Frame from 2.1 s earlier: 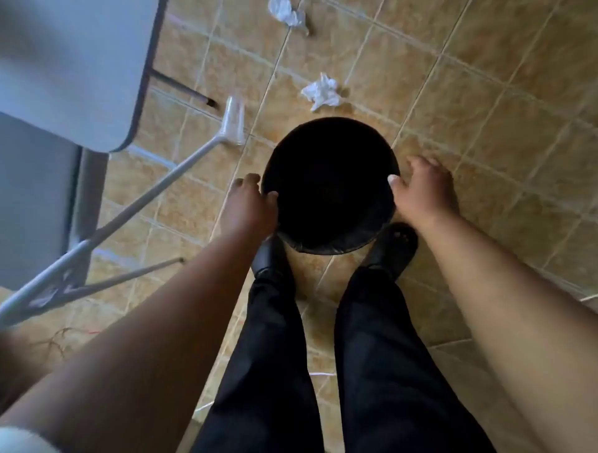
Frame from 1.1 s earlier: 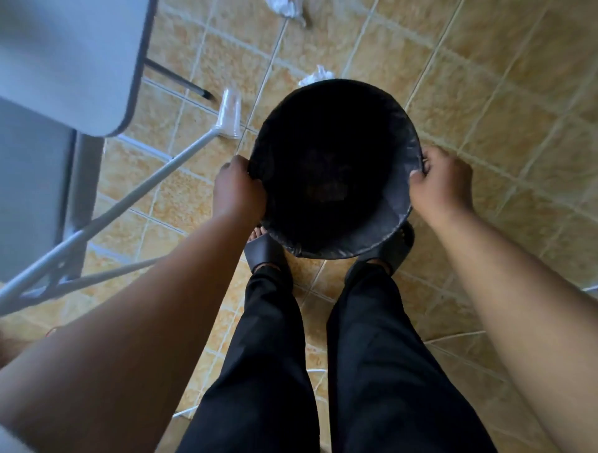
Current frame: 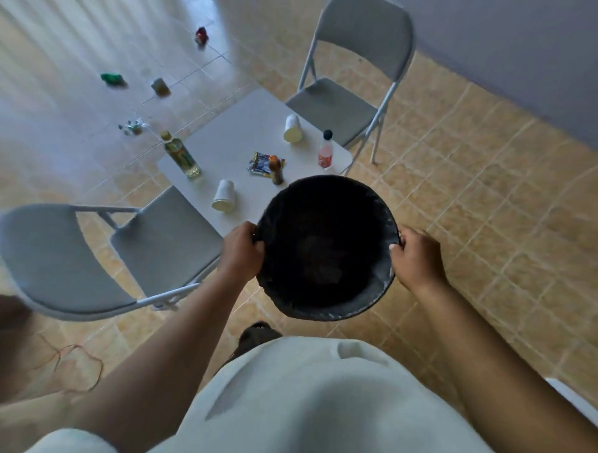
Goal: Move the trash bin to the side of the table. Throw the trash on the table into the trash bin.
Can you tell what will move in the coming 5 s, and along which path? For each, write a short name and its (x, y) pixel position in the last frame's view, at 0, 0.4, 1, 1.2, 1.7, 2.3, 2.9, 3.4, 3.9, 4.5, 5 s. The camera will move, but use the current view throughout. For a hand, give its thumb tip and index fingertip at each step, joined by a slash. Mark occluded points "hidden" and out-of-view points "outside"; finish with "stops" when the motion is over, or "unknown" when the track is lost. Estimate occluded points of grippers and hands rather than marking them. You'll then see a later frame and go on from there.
trash bin with black liner: (327, 248) (297, 219) (278, 181) (278, 175) (282, 189) (266, 196) (262, 192) stops
white paper cup: (224, 195) (224, 195) (224, 195) (224, 195) (224, 195) (224, 195) (224, 195) (224, 195) (224, 195) (221, 201) (208, 193)
left hand: (256, 242)/(256, 235) (232, 234)/(232, 230) (226, 205)/(223, 204) (232, 211)/(229, 209) (267, 240)/(261, 242) (263, 245)/(258, 247) (268, 242)/(263, 248) (248, 206)/(212, 224) (246, 208)/(210, 224) stops
right hand: (400, 247)/(394, 237) (362, 199)/(352, 198) (328, 151)/(317, 149) (320, 140)/(308, 141) (293, 138)/(281, 144) (272, 144)/(258, 155) (259, 142)/(238, 154) (258, 144)/(237, 154) (225, 149)/(220, 151) (228, 186)/(217, 187) (220, 182)/(209, 177)

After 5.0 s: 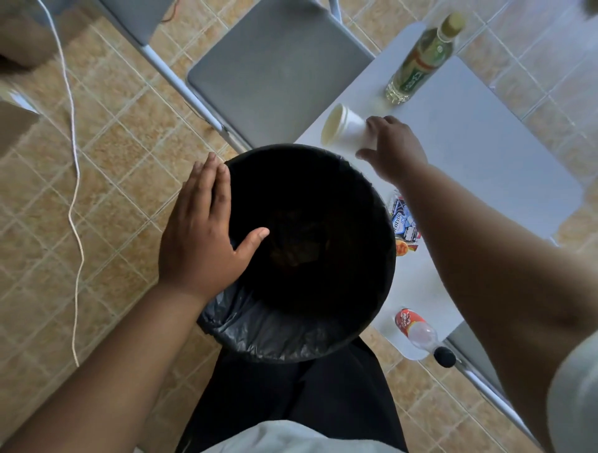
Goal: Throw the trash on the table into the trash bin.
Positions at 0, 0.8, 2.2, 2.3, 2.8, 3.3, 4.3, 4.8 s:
white paper cup: (348, 131) (299, 244) (305, 260) stops
green-label bottle with yellow cap: (422, 62) (422, 62) (418, 68) (418, 67) (417, 68) (438, 52) (309, 246) (309, 246)
left hand: (262, 223)/(217, 165) (249, 214)/(219, 166) (250, 220)/(219, 171) (251, 219)/(218, 170) (250, 214)/(218, 165) (247, 205)/(222, 161) (245, 208)/(220, 163) (246, 211)/(220, 164)
right hand: (359, 154)/(370, 130) (302, 266)/(326, 249) (448, 39)/(458, 18) (453, 39)/(463, 12) (443, 53)/(451, 31) outside (291, 225)/(296, 192) (379, 245)/(379, 196)

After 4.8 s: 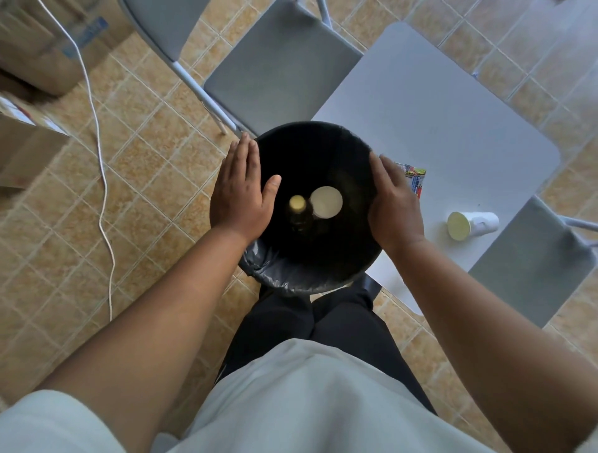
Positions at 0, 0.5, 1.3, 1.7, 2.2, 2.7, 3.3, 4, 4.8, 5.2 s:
trash bin with black liner: (310, 207) (333, 174) (334, 171) (334, 172) (339, 172) (340, 171) (335, 173) stops
small amber bottle with orange cap: (400, 209) (400, 209) (400, 209) (405, 206) (475, 124) (349, 196) (343, 183) stops
colorful snack wrapper: (414, 178) (414, 178) (414, 178) (414, 178) (414, 178) (414, 178) (410, 184) (406, 190) (438, 145) (399, 125)
left hand: (274, 174)/(250, 141) (298, 143)/(272, 109) (302, 159)/(272, 123) stops
right hand: (379, 196)/(376, 155) (409, 152)/(402, 112) (407, 212)/(408, 186) (403, 212)/(406, 200) (525, 115)/(528, 115) (352, 191)/(357, 181) (411, 156)/(419, 132) (411, 193)/(422, 193) (454, 163)/(458, 161) (419, 157)/(433, 135)

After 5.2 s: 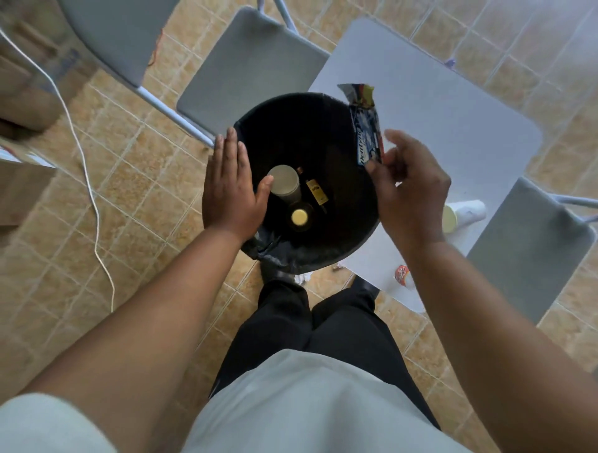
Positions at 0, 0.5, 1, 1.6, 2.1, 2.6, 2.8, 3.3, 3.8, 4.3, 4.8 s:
trash bin with black liner: (303, 182) (306, 182) (304, 182) (375, 190) (386, 192) (385, 193) (387, 193) (389, 194) (389, 194) (386, 191) (387, 190)
colorful snack wrapper: (364, 124) (378, 182) stops
clear bottle with red label and black cap: (405, 276) (405, 276) (405, 276) (405, 276) (405, 276) (414, 278) (449, 262) (526, 176) (386, 198) (380, 202) (380, 202)
white paper cup: (463, 215) (463, 215) (463, 215) (463, 215) (463, 215) (463, 215) (463, 215) (463, 215) (463, 215) (463, 215) (451, 219)
left hand: (267, 173)/(236, 139) (264, 172)/(234, 139) (266, 171)/(234, 139) (340, 179)/(313, 141) (351, 184)/(324, 146) stops
right hand: (378, 158)/(390, 134) (349, 182)/(356, 156) (384, 190)/(385, 149) (458, 204)/(465, 164) (497, 236)/(492, 207) (440, 294)/(437, 273) (482, 266)/(490, 249) outside (416, 178)/(417, 159) (502, 193)/(493, 176) (467, 228)/(455, 205)

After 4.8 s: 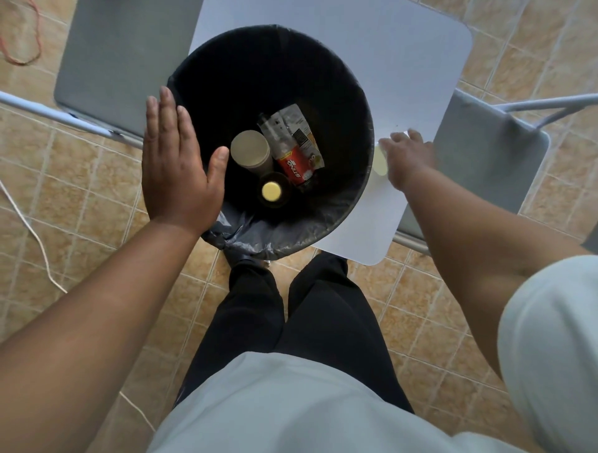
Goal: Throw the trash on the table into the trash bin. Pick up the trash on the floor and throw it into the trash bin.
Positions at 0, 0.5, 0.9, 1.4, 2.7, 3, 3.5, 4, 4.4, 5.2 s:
trash bin with black liner: (269, 142) (272, 139) (280, 148) (292, 149) (290, 154) (307, 163) (300, 223) (257, 318) (185, 360) (252, 313)
white paper cup: (383, 159) (381, 161) (435, 67) (288, 135) (296, 321) stops
left hand: (218, 141)/(173, 102) (218, 140)/(175, 101) (220, 145)/(177, 106) (220, 146)/(178, 105) (166, 151)/(152, 112) (162, 135)/(169, 112) (163, 150)/(189, 129) (152, 316)/(181, 303) (121, 357)/(149, 347) (236, 293)/(250, 292)
right hand: (400, 166)/(386, 142) (383, 173)/(394, 156) (431, 81)/(468, 60) (287, 147)/(318, 105) (370, 136)/(372, 98) (367, 157)/(373, 119) (322, 304)/(351, 277) outside outside (238, 370)/(253, 371)

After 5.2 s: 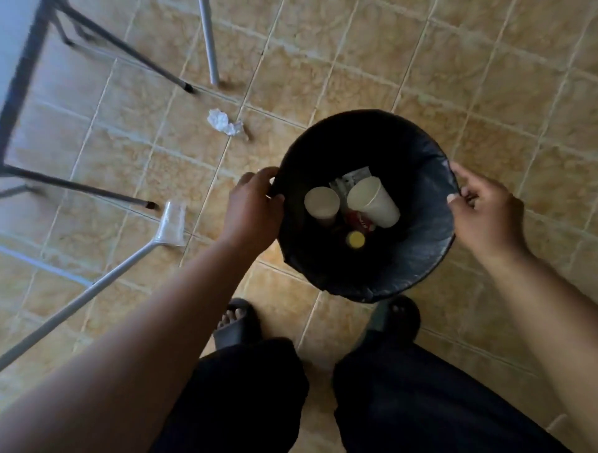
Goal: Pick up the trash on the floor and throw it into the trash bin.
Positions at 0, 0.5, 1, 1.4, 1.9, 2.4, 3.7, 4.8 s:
trash bin with black liner: (365, 205) (367, 108) (359, 105) (358, 107) (361, 105) stops
clear plastic cup: (172, 224) (172, 224) (172, 224) (172, 224) (172, 224) (172, 224) (178, 218) (306, 101)
crumpled white tissue: (269, 184) (269, 184) (269, 184) (269, 184) (269, 184) (269, 184) (263, 190) (373, 96)
left hand: (276, 194)/(278, 167) (290, 102)/(299, 84) (283, 94)/(293, 81) (314, 101)/(294, 56) (314, 102)/(293, 57) (279, 67)/(262, 37) (187, 216)/(166, 203) (325, 80)/(299, 58)
right hand: (452, 195)/(453, 161) (442, 107)/(442, 78) (431, 100)/(437, 73) (396, 106)/(427, 67) (394, 110)/(423, 71) (379, 98)/(398, 59) (270, 199)/(266, 199) (381, 112)/(376, 98)

